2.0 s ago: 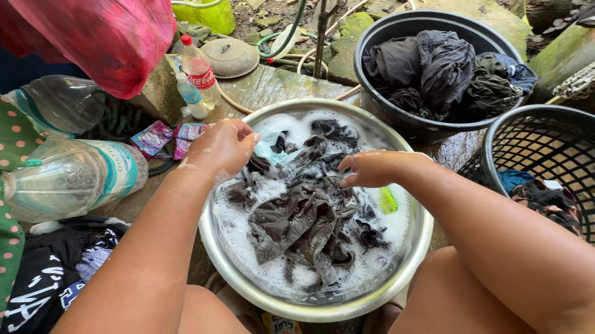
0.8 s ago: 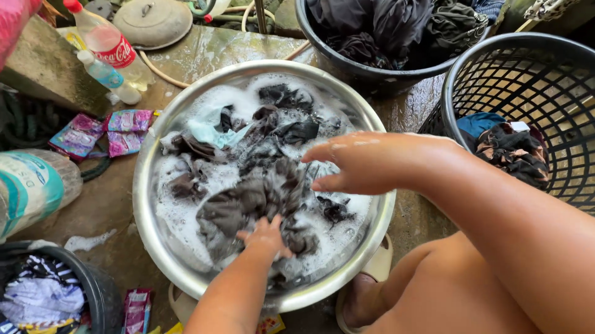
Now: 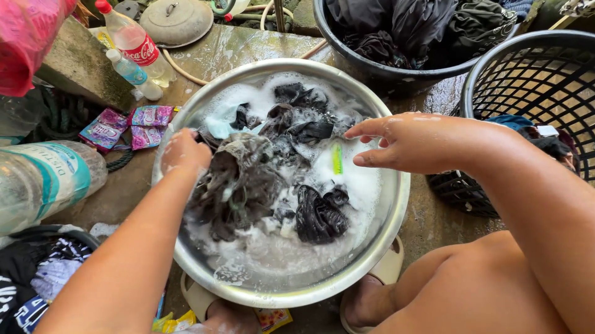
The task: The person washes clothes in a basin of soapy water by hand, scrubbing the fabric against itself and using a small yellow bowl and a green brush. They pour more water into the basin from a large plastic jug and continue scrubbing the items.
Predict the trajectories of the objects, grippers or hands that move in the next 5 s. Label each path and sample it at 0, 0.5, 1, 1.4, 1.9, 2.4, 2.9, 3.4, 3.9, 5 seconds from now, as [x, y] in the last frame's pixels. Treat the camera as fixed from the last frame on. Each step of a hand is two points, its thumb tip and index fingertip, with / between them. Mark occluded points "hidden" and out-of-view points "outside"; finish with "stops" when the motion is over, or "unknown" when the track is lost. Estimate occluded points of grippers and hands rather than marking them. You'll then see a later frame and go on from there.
grey-brown garment: [237, 186] [221, 164] stops
black garment: [321, 213] [328, 217] [292, 204] [308, 216] [284, 203] [294, 223] [316, 195] stops
dark drawstring shorts: hidden hidden hidden hidden hidden hidden hidden [446, 147] [540, 98] [241, 116]
black and peach patterned garment: [553, 148] [553, 148] [553, 148] [553, 148] [553, 148] [553, 148] [553, 148] [514, 160] hidden [290, 133]
left hand: [210, 147]/[200, 148] [328, 248]/[309, 224] [263, 177]/[262, 175] [290, 255]/[284, 241] [260, 178]/[291, 188] [290, 232]/[275, 203] [317, 199]/[314, 176] [298, 188]/[284, 170] [323, 128]/[307, 109] [264, 189]/[261, 192]
right hand: [354, 165]/[348, 137] [348, 161]/[345, 135] [348, 165]/[344, 139] [348, 194]/[342, 173] [298, 198]/[300, 199] [303, 208]/[305, 195] [404, 114]/[417, 121] [446, 171]/[448, 158] outside [463, 199]/[451, 156]

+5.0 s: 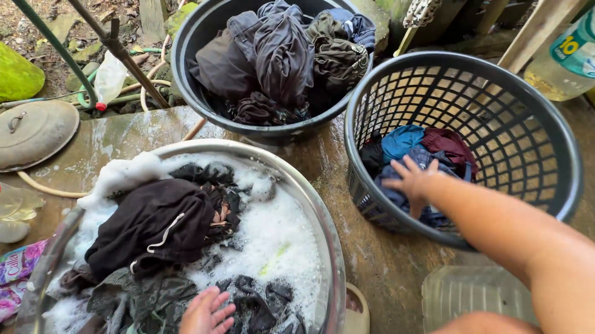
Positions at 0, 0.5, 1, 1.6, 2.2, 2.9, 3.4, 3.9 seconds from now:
black garment: [260, 306] [260, 306] [260, 306] [260, 306] [260, 306] [291, 300] [284, 314] outside
small black cloth: [372, 155] [372, 155] [393, 128] [253, 256] stops
maroon patterned garment: [449, 147] [449, 147] [449, 147] [425, 140] [414, 176] [404, 183] [401, 182] [481, 123]
blue striped shorts: [418, 186] [418, 186] [418, 186] [418, 186] [390, 233] [386, 214] stops
black lattice laundry basket: [460, 148] [460, 148] [460, 148] [460, 148] [438, 173] [418, 174] stops
left hand: [214, 291]/[214, 291] [280, 311]/[263, 301] [254, 279]/[242, 275] [233, 257]/[221, 253] [265, 277]/[243, 268] [285, 304]/[253, 261] [276, 307]/[262, 272] outside
right hand: [413, 221]/[383, 179] [368, 183]/[368, 150] [406, 124]/[393, 120] [412, 168]/[420, 129] [361, 226]/[352, 227] [410, 160]/[414, 155] [407, 163]/[406, 165] [542, 78]/[471, 58]

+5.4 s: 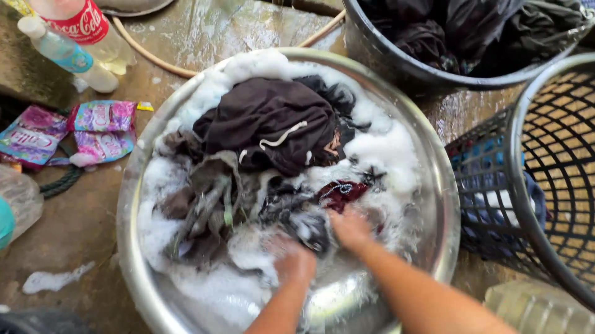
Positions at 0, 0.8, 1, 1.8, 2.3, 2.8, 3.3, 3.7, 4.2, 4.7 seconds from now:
black garment: [302, 223] [304, 246] [302, 247] [231, 169] stops
maroon patterned garment: [342, 194] [332, 213] [340, 245] [308, 151] stops
left hand: [324, 261]/[310, 256] [301, 258]/[296, 258] [289, 244]/[298, 242] [282, 274]/[261, 256] [303, 264]/[290, 245] [288, 269]/[283, 249] [266, 277]/[259, 267] [313, 233]/[314, 254] [319, 318]/[312, 303] outside
right hand: [329, 219]/[339, 217] [337, 248]/[335, 227] [337, 236]/[327, 239] [351, 233]/[351, 227] [352, 218]/[361, 190] [320, 256]/[321, 231] [331, 267]/[331, 244] [317, 246]/[312, 256] [333, 304]/[331, 276] [336, 331]/[332, 306]

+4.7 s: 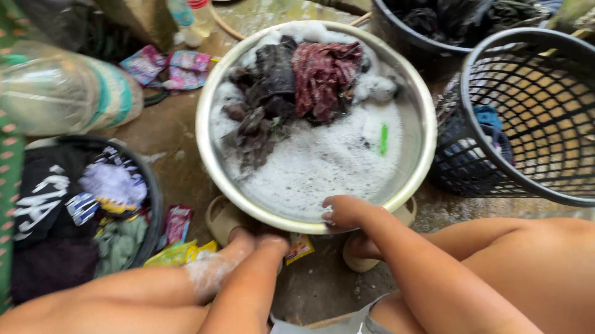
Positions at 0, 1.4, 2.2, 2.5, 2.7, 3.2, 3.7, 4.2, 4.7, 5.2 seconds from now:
yellow detergent sachet: [297, 248] [324, 171] [345, 221] [350, 234] [353, 242] [184, 285] [184, 285] hidden hidden hidden
small yellow bowl: hidden hidden hidden hidden hidden outside outside hidden [332, 161] [329, 162]
left hand: [294, 249]/[288, 247] [332, 180]/[323, 172] [333, 248]/[335, 243] [340, 250]/[341, 247] [355, 238]/[354, 233] [102, 74]/[90, 71] [183, 333]/[184, 324] [100, 111]/[94, 99] [323, 119]/[319, 108] [293, 86]/[277, 74]
right hand: [325, 217]/[326, 206] [529, 95]/[507, 100] outside [513, 113]/[504, 84] [404, 113]/[401, 96] [339, 119]/[335, 95] [352, 125]/[348, 103] [324, 93]/[313, 82] [357, 148]/[340, 113] [348, 189]/[344, 150]

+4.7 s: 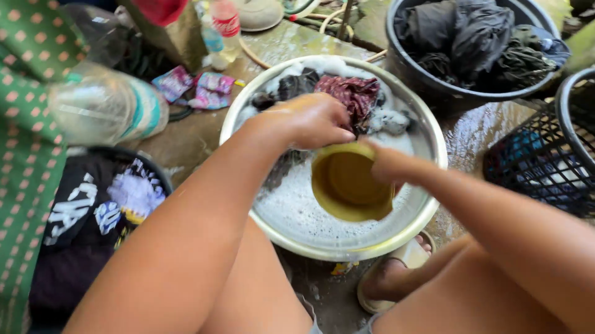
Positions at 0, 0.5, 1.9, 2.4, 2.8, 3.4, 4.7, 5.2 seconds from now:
small yellow bowl: [351, 181] [343, 183] [391, 133] [330, 182] [353, 156] [374, 158] [440, 126] [350, 168]
left hand: [350, 142]/[346, 132] [327, 110]/[312, 97] [370, 100]/[350, 101] [371, 105]/[349, 104] [369, 103]/[347, 103] [370, 107]/[353, 107] [364, 110]/[342, 108] [364, 110]/[342, 109]
right hand: [374, 172]/[360, 138] [359, 211]/[358, 173] [401, 161]/[398, 147] [338, 217]/[349, 175] [367, 186]/[354, 177] [397, 174]/[403, 157] [442, 147]/[415, 143] [372, 184]/[373, 161]

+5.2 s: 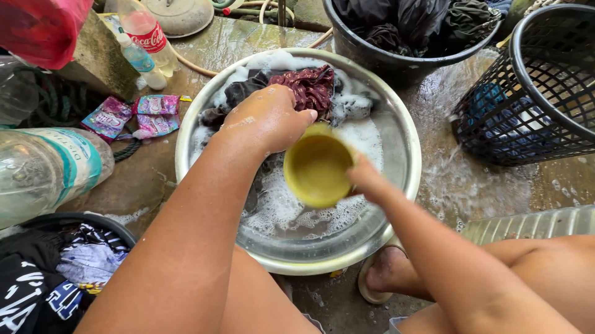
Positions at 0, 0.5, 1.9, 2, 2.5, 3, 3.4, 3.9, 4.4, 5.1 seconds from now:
small yellow bowl: [320, 169] [347, 161] [312, 173] [315, 184] [319, 174] [309, 179] [450, 60] [311, 193] [320, 170] [395, 105]
left hand: [312, 117]/[290, 119] [307, 118]/[284, 119] [312, 120]/[289, 123] [312, 120]/[286, 123] [296, 124]/[275, 127] [299, 126]/[277, 128] [309, 124]/[284, 124] [300, 126]/[277, 127] [287, 132]/[267, 134] [303, 130]/[282, 131]
right hand: [347, 176]/[343, 152] [366, 186]/[346, 155] [339, 181]/[338, 151] [338, 192]/[325, 158] [335, 204]/[326, 166] [335, 194]/[331, 189] [431, 90]/[402, 89] [335, 197]/[321, 163] [335, 194]/[330, 159] [402, 127]/[386, 123]

